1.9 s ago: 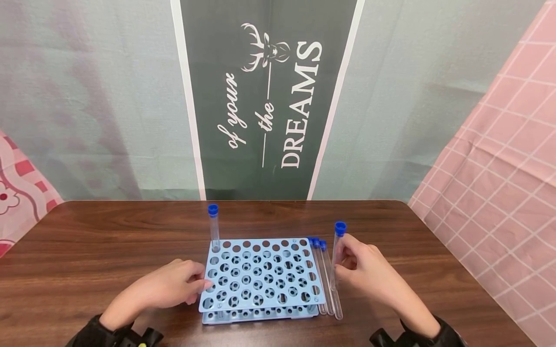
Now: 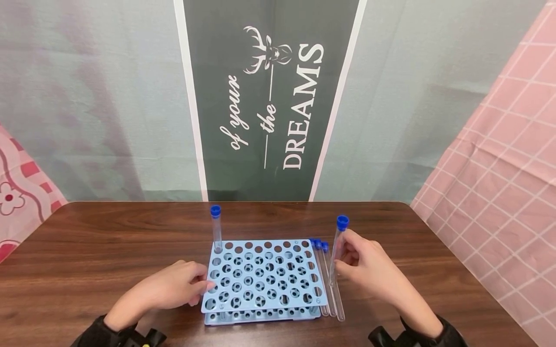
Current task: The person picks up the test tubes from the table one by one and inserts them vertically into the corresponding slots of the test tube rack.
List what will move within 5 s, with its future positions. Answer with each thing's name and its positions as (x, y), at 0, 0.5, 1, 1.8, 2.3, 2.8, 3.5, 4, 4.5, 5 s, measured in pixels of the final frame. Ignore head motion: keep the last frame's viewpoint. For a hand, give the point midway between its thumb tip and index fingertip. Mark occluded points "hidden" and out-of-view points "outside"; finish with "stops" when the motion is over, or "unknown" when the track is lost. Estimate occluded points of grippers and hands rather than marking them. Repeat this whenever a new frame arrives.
clear test tube with blue cap: (336, 250) (335, 250) (334, 250) (333, 251) (332, 250) (329, 245) (314, 239) (296, 236) (282, 235) (272, 232)
right hand: (344, 263) (342, 263) (342, 263) (341, 263) (340, 261) (337, 255) (321, 250) (304, 249) (291, 245) (281, 244)

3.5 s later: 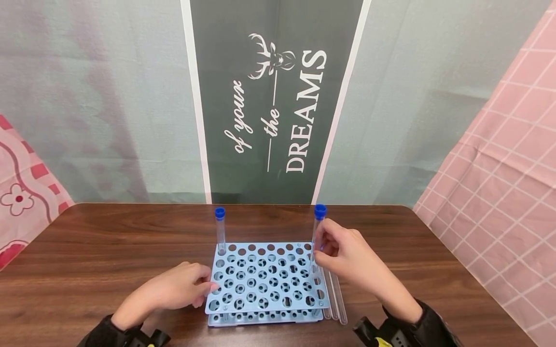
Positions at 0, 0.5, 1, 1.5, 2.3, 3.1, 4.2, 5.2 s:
clear test tube with blue cap: (316, 242) (299, 239) (285, 237) (275, 235) (265, 234) (254, 231) (246, 226) (236, 221)
right hand: (323, 253) (306, 251) (293, 247) (283, 246) (272, 245) (258, 242) (249, 235) (240, 228)

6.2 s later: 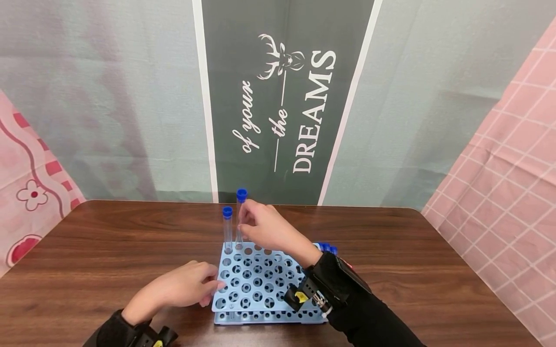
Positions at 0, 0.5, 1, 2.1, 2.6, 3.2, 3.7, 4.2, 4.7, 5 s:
right hand: (244, 227) (243, 229) (242, 234) (243, 239) (243, 236) (242, 237) (243, 239) (247, 241) (253, 240) (258, 239)

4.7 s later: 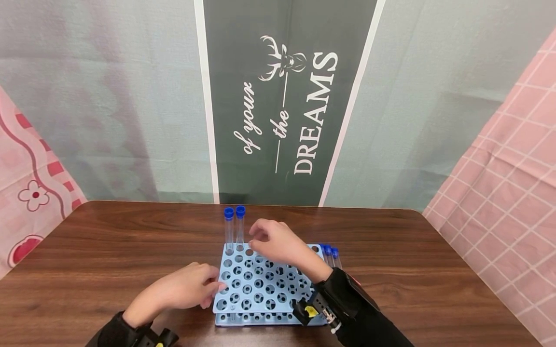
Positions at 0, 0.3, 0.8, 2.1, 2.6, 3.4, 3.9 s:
right hand: (254, 242) (259, 242) (270, 244) (296, 245) (304, 248) (320, 251) (330, 253)

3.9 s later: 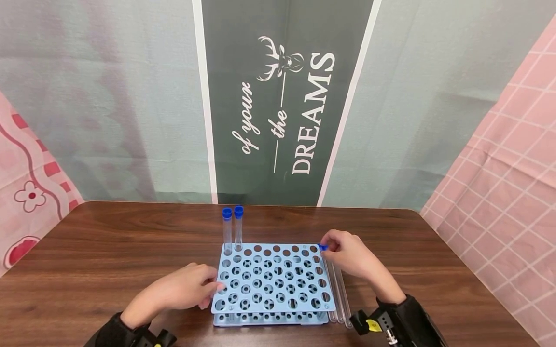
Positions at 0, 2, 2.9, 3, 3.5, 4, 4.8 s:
right hand: (329, 252) (346, 274) (347, 278) (347, 278) (349, 278) (350, 276) (351, 272)

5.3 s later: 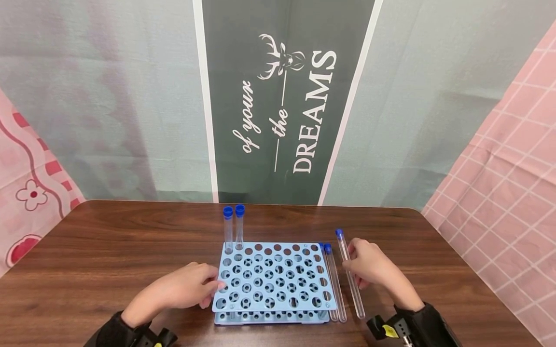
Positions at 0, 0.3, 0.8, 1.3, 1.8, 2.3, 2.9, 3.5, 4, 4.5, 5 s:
clear test tube with blue cap: (350, 274) (351, 270) (352, 266) (352, 261) (354, 257) (356, 254) stops
right hand: (353, 263) (354, 261) (355, 258) (358, 254) (362, 253) (363, 256) (362, 259) (362, 259) (362, 258) stops

